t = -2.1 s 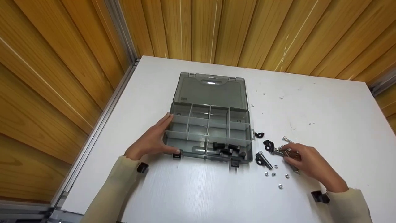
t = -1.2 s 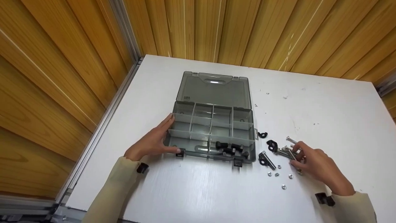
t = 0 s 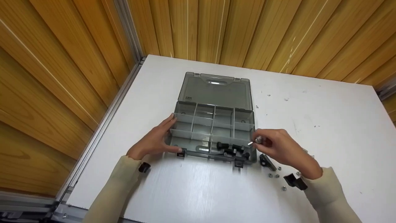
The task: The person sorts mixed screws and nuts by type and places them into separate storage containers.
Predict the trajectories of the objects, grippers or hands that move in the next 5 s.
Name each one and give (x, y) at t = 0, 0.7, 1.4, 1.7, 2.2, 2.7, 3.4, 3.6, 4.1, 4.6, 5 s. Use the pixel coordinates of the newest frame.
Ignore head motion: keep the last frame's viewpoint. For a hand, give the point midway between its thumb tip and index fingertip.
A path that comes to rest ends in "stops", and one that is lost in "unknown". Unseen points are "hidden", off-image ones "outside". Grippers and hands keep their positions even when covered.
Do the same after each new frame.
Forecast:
silver hex bolt: (254, 142) (205, 146) (192, 149) (194, 150) stops
right hand: (256, 147) (212, 150) (197, 153) (199, 154) (203, 155) (210, 152) (269, 149) (278, 154) (283, 157) stops

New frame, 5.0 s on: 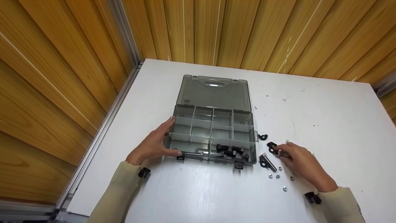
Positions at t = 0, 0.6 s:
silver hex bolt: (283, 154) (277, 148)

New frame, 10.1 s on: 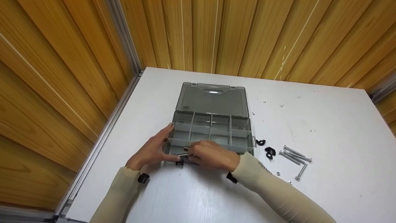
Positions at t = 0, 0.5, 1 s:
right hand: (196, 162) (201, 155) (252, 141)

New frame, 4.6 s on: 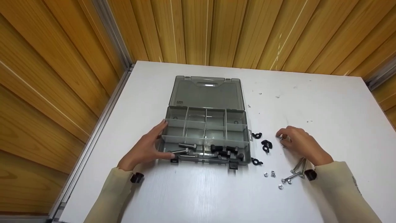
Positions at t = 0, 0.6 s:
long thin silver screw: (282, 138) (279, 131)
right hand: (283, 142) (280, 127)

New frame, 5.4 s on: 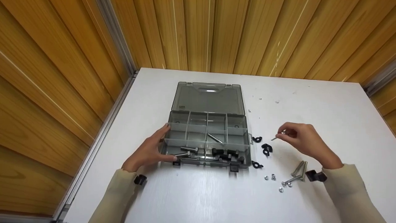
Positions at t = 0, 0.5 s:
long thin silver screw: (278, 135) (238, 130)
right hand: (280, 139) (244, 133)

